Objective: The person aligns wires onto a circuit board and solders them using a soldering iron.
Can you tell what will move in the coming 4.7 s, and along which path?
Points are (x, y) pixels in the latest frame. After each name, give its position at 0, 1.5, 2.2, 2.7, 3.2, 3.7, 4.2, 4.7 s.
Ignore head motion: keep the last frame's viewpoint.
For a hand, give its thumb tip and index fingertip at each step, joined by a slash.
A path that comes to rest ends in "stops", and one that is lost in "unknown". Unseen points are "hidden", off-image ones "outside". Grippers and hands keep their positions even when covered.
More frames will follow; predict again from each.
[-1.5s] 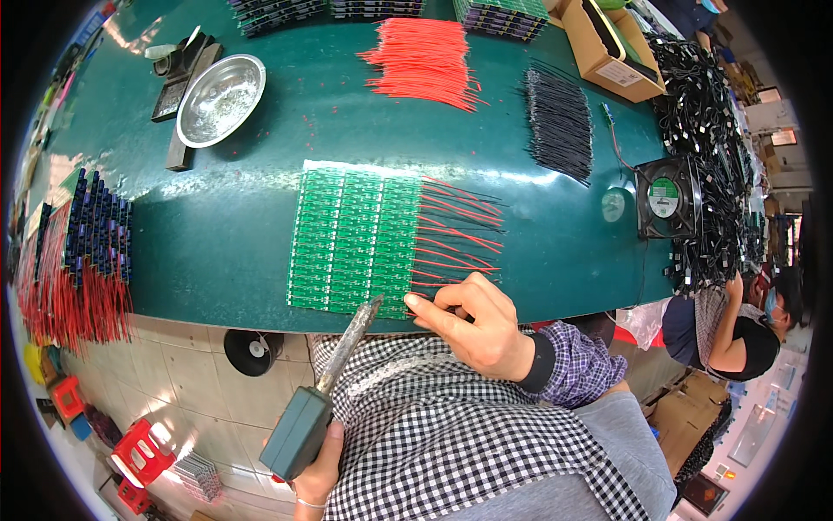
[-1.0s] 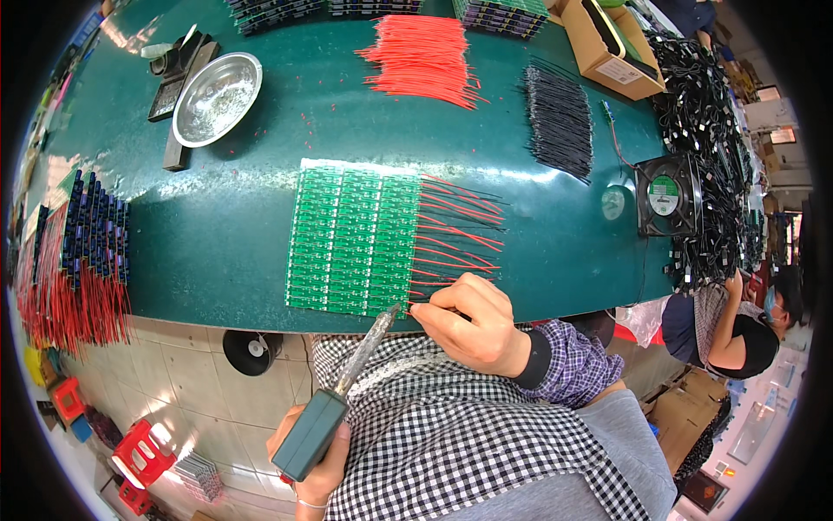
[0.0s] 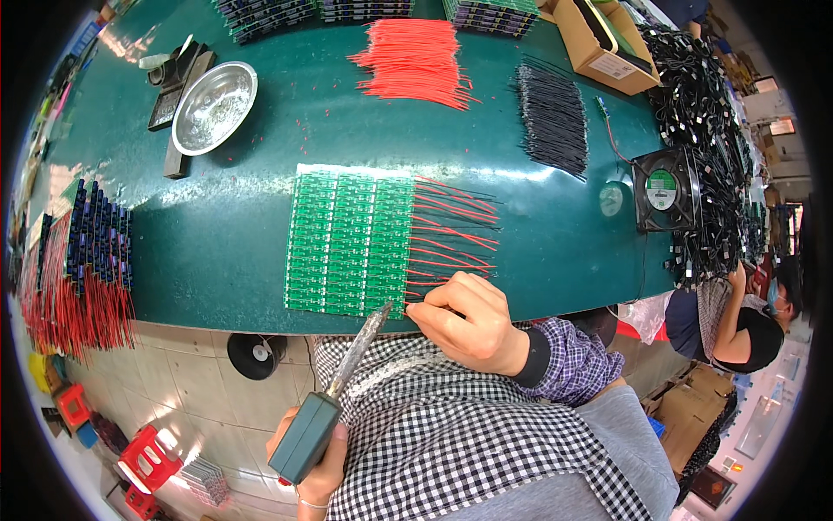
dark green soldering gun: (314, 422) (299, 416) (323, 417) (327, 417) (294, 413) (108, 374) (173, 276) (209, 294)
single red wire: (407, 310) (437, 326) stops
left hand: (337, 432)/(323, 424) (327, 424)/(303, 406) (344, 430)/(329, 419) (347, 427)/(330, 414) (321, 421)/(291, 402) (160, 347)/(122, 325) (208, 288)/(184, 275) (245, 307)/(214, 288)
right hand: (417, 314)/(415, 308) (528, 192)/(531, 186) (412, 321)/(415, 314) (411, 319)/(415, 315) (411, 320)/(415, 317) (421, 340)/(423, 325) (414, 57)/(414, 48) (414, 56)/(406, 51)

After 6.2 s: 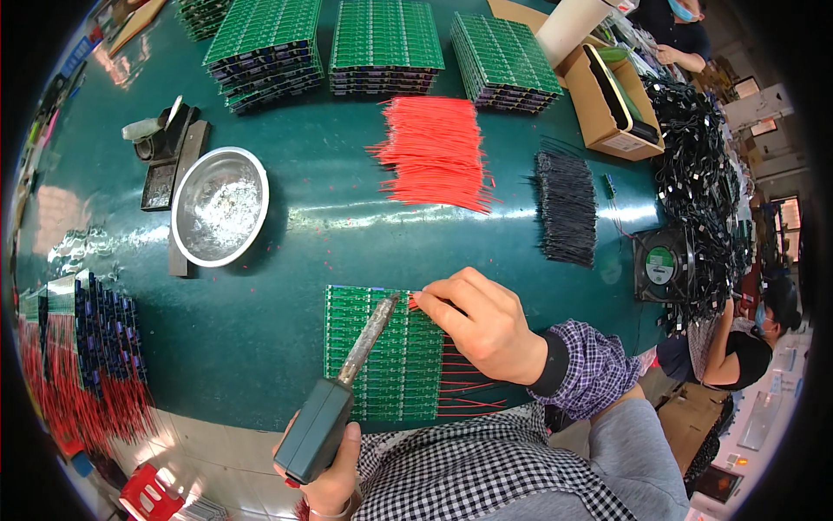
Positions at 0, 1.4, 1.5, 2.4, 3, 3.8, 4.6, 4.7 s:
dark green soldering gun: (323, 412) (321, 418) (321, 418) (323, 423) (320, 425) (335, 422) (326, 431) (326, 432)
small bunch of red wires: (416, 302) (415, 310) (414, 311) (413, 318) (413, 323) (413, 321) (410, 330) (410, 331)
left hand: (346, 428)/(318, 408) (350, 432)/(316, 410) (350, 432)/(316, 410) (348, 433)/(329, 421) (347, 437)/(326, 423) (353, 436)/(336, 425) (348, 443)/(329, 431) (349, 443)/(330, 431)

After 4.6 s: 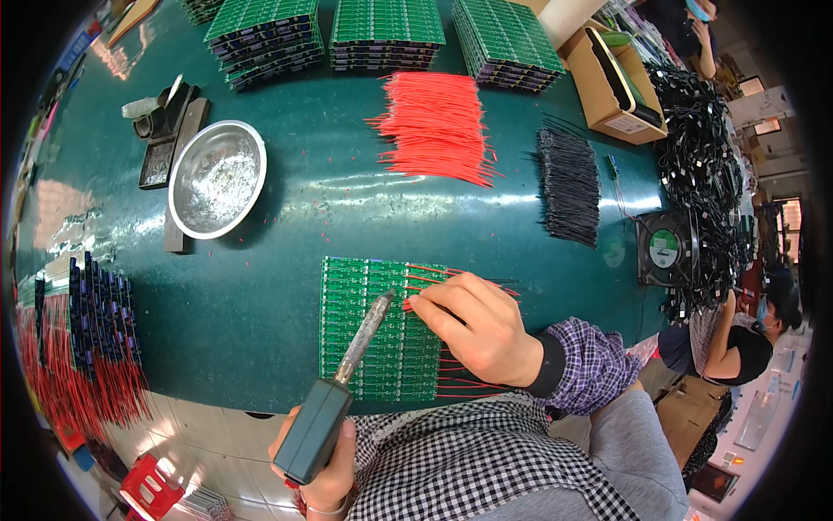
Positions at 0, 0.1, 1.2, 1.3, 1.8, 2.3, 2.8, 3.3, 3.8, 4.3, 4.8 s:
dark green soldering gun: (321, 413) (321, 413) (328, 414) (332, 411) (161, 472) (254, 412) (320, 424) (328, 421) (316, 430) (321, 431) (328, 428)
small bunch of red wires: (410, 305) (410, 305) (410, 304) (411, 303) (409, 305) (411, 305) (410, 315) (409, 313) (410, 313) (409, 323) (409, 324)
left hand: (344, 426)/(325, 412) (345, 426)/(326, 412) (347, 427)/(330, 414) (348, 425)/(332, 412) (196, 463)/(159, 442) (292, 424)/(246, 396) (346, 435)/(327, 423) (348, 434)/(331, 421) (344, 437)/(322, 424) (344, 440)/(328, 429) (348, 441)/(331, 428)
right hand: (430, 322)/(421, 299) (428, 319)/(423, 300) (431, 318)/(423, 300) (431, 318)/(423, 300) (430, 317)/(424, 301) (429, 319)/(424, 301) (428, 329)/(422, 310) (430, 328)/(424, 310) (428, 328)/(424, 310) (428, 339)/(421, 320) (428, 340)/(422, 323)

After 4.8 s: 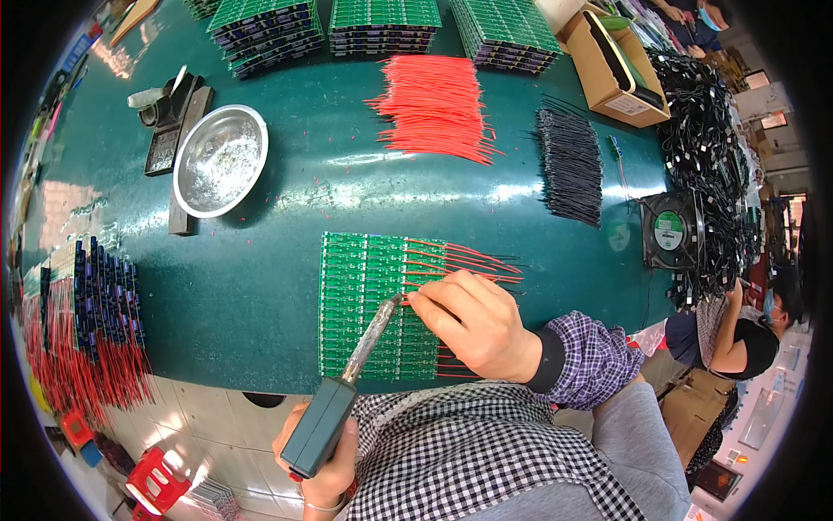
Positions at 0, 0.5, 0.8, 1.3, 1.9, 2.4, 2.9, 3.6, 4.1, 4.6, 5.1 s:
dark green soldering gun: (328, 410) (317, 419) (320, 419) (328, 418) (320, 426) (324, 426) (330, 425) (321, 431) (330, 430) (323, 437) (325, 437)
small bunch of red wires: (409, 301) (408, 301) (407, 311) (407, 310) (407, 311) (408, 316) (409, 315) (411, 326) (410, 323) (409, 327) (409, 331)
left hand: (348, 423)/(331, 410) (343, 427)/(327, 417) (343, 427)/(327, 417) (345, 430)/(332, 418) (342, 430)/(329, 423) (345, 437)/(331, 426) (348, 437)/(335, 426) (344, 439)/(329, 432) (347, 441)/(334, 433) stops
right hand: (428, 318)/(421, 299) (429, 318)/(417, 296) (428, 328)/(416, 304) (428, 328)/(417, 304) (431, 328)/(419, 306) (432, 341)/(417, 315) (431, 339)/(417, 315) (431, 345)/(420, 325) (430, 345)/(419, 325) unknown

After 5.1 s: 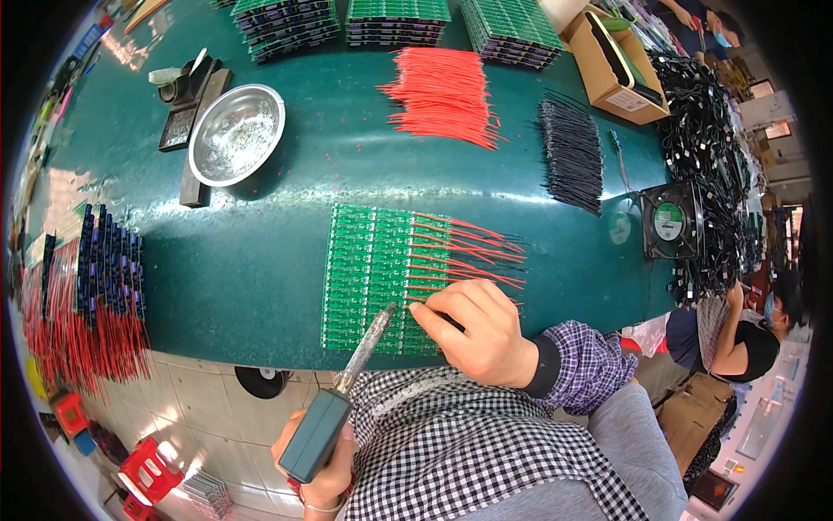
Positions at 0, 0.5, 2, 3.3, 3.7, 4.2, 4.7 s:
dark green soldering gun: (323, 419) (329, 419) (217, 347) (310, 417) (332, 422) (335, 425) (330, 430)
small bunch of red wires: (413, 306) (412, 307) (453, 264) stops
small bunch of red wires: hidden hidden (433, 122) (413, 319) stops
left hand: (342, 431)/(328, 422) (345, 430)/(333, 421) (255, 353)/(221, 339) (342, 431)/(307, 406) (354, 434)/(336, 425) stops
right hand: (430, 328)/(420, 309) (431, 327)/(417, 309) (448, 134)/(442, 127) (432, 338)/(416, 318) stops

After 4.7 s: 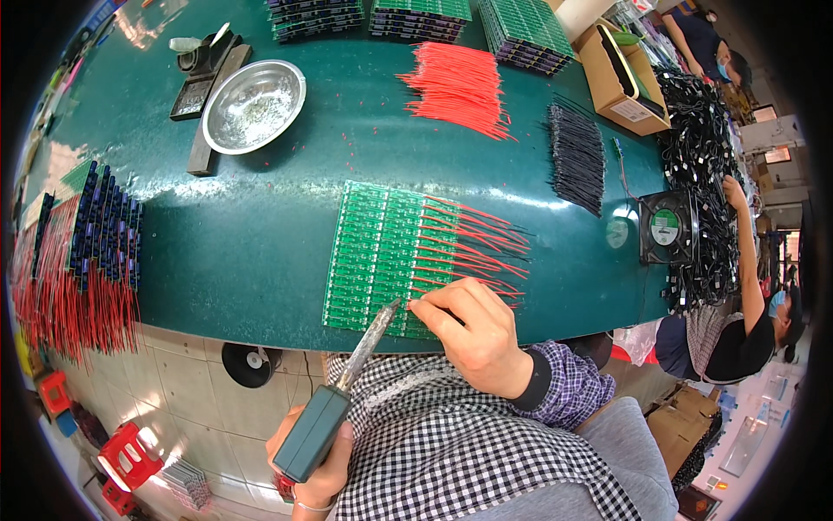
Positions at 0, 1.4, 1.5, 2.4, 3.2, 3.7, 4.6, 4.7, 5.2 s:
dark green soldering gun: (321, 417) (322, 423) (322, 423) (323, 425) (325, 427) (330, 427) (137, 339) (173, 222) (180, 280)
small bunch of red wires: (413, 303) (412, 320) (411, 320) (412, 319) (410, 327) (420, 329) (438, 331) stops
left hand: (344, 428)/(330, 416) (344, 434)/(329, 422) (344, 434)/(329, 423) (344, 437)/(331, 428) (343, 440)/(330, 431) (345, 439)/(333, 431) (179, 310)/(157, 300) (204, 249)/(188, 244) (225, 290)/(189, 277)
right hand: (433, 324)/(420, 303) (434, 335)/(422, 319) (432, 337)/(420, 321) (433, 336)/(417, 319) (432, 340)/(417, 328) unknown

